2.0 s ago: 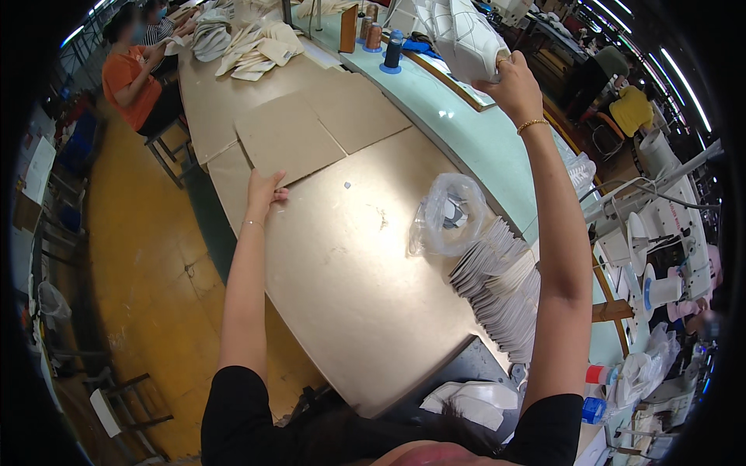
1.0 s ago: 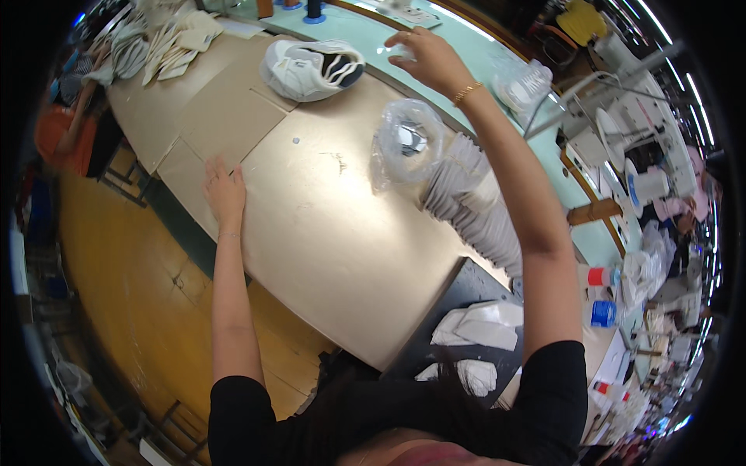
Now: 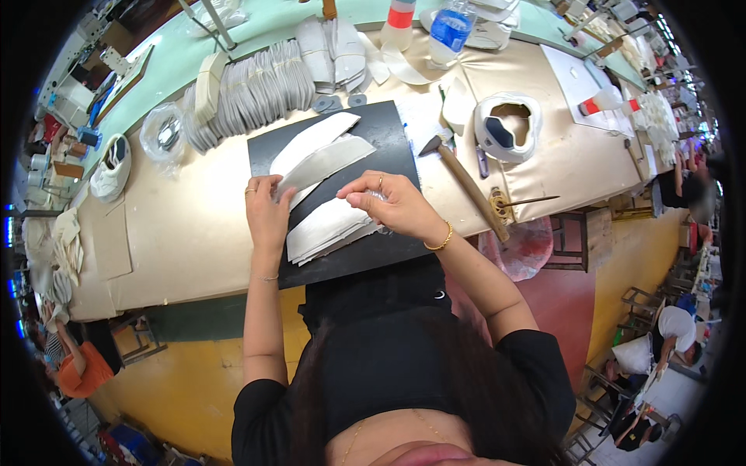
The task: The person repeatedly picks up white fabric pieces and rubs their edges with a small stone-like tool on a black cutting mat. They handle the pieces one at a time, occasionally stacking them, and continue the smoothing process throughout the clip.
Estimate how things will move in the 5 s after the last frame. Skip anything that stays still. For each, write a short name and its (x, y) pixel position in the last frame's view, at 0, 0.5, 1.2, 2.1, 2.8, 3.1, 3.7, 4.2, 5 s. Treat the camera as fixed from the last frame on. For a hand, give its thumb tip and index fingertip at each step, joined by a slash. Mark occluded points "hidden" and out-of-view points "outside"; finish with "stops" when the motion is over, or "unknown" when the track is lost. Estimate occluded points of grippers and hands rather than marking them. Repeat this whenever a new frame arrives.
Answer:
white fabric piece: (328, 164) (337, 167) (324, 175) (316, 214) (303, 213) stops
white fabric piece: (312, 137) (312, 137) (312, 137) (312, 137) (312, 137) (312, 145) (325, 146) (324, 159) (328, 154)
crumpled clear plastic film: (375, 198) (343, 205) (348, 207) (395, 190) (451, 159) (400, 168) (344, 180) stops
left hand: (295, 190)/(281, 177) (316, 216)/(313, 198) (323, 213)/(324, 207) (299, 223)/(301, 223) (294, 220)/(278, 215) (292, 177)/(271, 163) (312, 198)/(312, 181) (310, 197)/(314, 187) (312, 201)/(316, 194)
right hand: (346, 198)/(341, 197) (319, 206)/(322, 212) (328, 211)/(332, 215) (369, 209)/(386, 194) (433, 156)/(435, 147) (370, 175)/(374, 172) (317, 187)/(322, 188) (319, 188)/(322, 195) (321, 195)/(325, 199)

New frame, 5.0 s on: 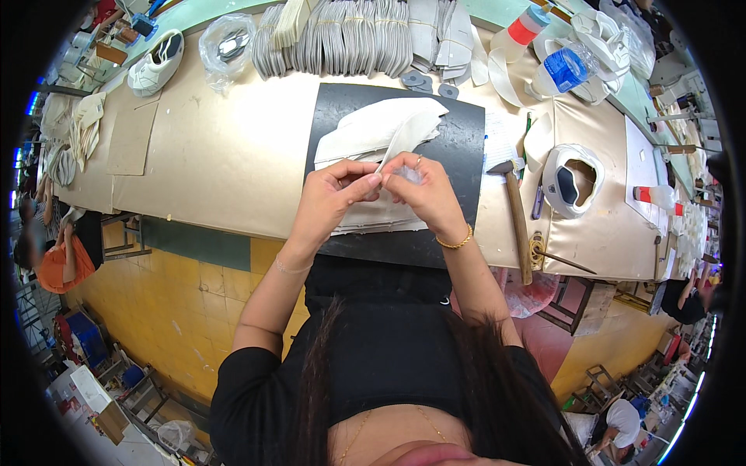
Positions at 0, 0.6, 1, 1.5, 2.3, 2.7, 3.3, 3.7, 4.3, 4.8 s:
white fabric piece: (407, 136) (386, 169) (390, 207) (396, 205) (369, 212) (369, 212) (369, 212) (369, 212) hidden hidden
white fabric piece: hidden hidden (375, 139) (375, 139) (388, 145) (392, 146) (386, 157) (378, 179) (386, 206) (380, 209)
crumpled clear plastic film: (409, 175) (459, 179) (450, 202) (521, 219) (392, 180) (396, 181) (392, 191) (439, 187) (495, 201) (530, 205)
left hand: (370, 177)/(375, 170) (347, 166)/(353, 166) (354, 201)/(358, 201) (336, 205)/(336, 205) (353, 176)/(353, 162) (355, 190)/(361, 170) (356, 191)/(359, 184) (336, 183)/(342, 179) (337, 200)/(340, 198) (333, 196)/(318, 180)
right hand: (383, 175)/(383, 179) (432, 174)/(442, 172) (416, 215)/(443, 206) (514, 201)/(525, 198) (366, 178)/(367, 175) (365, 182)/(368, 186) (363, 191)/(370, 195) (409, 186)/(421, 189) (469, 203)/(486, 205) (528, 184)/(536, 182)

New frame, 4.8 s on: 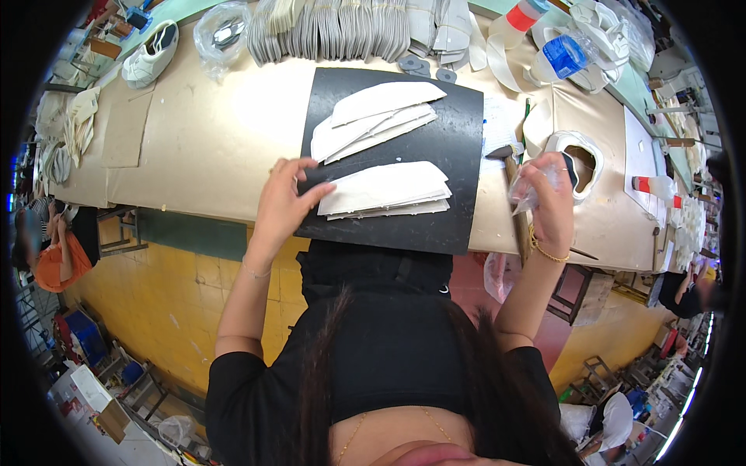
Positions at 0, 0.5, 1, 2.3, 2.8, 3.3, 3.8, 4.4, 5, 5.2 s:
white fabric piece: (386, 99) (393, 104) (403, 114) (402, 171) (390, 187) (383, 183) (374, 193) stops
white fabric piece: hidden hidden (360, 116) (360, 116) (360, 116) (360, 116) (362, 116) (390, 118) stops
crumpled clear plastic film: (530, 189) (435, 167) (405, 157) (465, 175) (490, 183) (540, 190) (506, 167) (397, 162) stops
left hand: (329, 181)/(313, 164) (358, 128)/(352, 119) (364, 163)/(370, 148) (352, 177)/(359, 170) (337, 187)/(341, 183) (328, 193)/(329, 189) (325, 156)/(307, 138) (358, 174)/(364, 155) stops
right hand: (528, 167)/(536, 165) (406, 160)/(404, 154) (376, 157)/(377, 159) (433, 176)/(452, 170) (464, 184)/(478, 181) (546, 169)/(557, 169) (472, 155)/(477, 155) (366, 164)/(372, 172) stops

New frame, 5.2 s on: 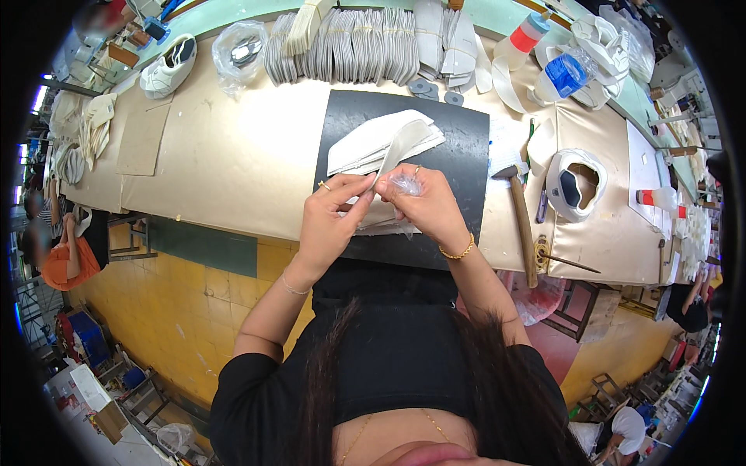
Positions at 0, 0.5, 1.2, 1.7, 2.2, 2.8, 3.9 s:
white fabric piece: (401, 144) (402, 153) (399, 172) (401, 212) (412, 207) (391, 202) (367, 206)
crumpled clear plastic film: (406, 185) (405, 185) (442, 187) (460, 203) (515, 205) (534, 184) (465, 219)
left hand: (370, 195)/(375, 177) (370, 191)/(375, 178) (360, 186)/(361, 184) (359, 205)/(360, 205) (355, 209)/(354, 211) (338, 212)/(335, 207) (424, 227)/(435, 206)
right hand: (378, 183)/(381, 191) (380, 183)/(380, 188) (417, 187)/(423, 187) (431, 213)/(453, 209) (504, 192)/(508, 186) (518, 172)/(518, 170) (465, 212)/(461, 205)

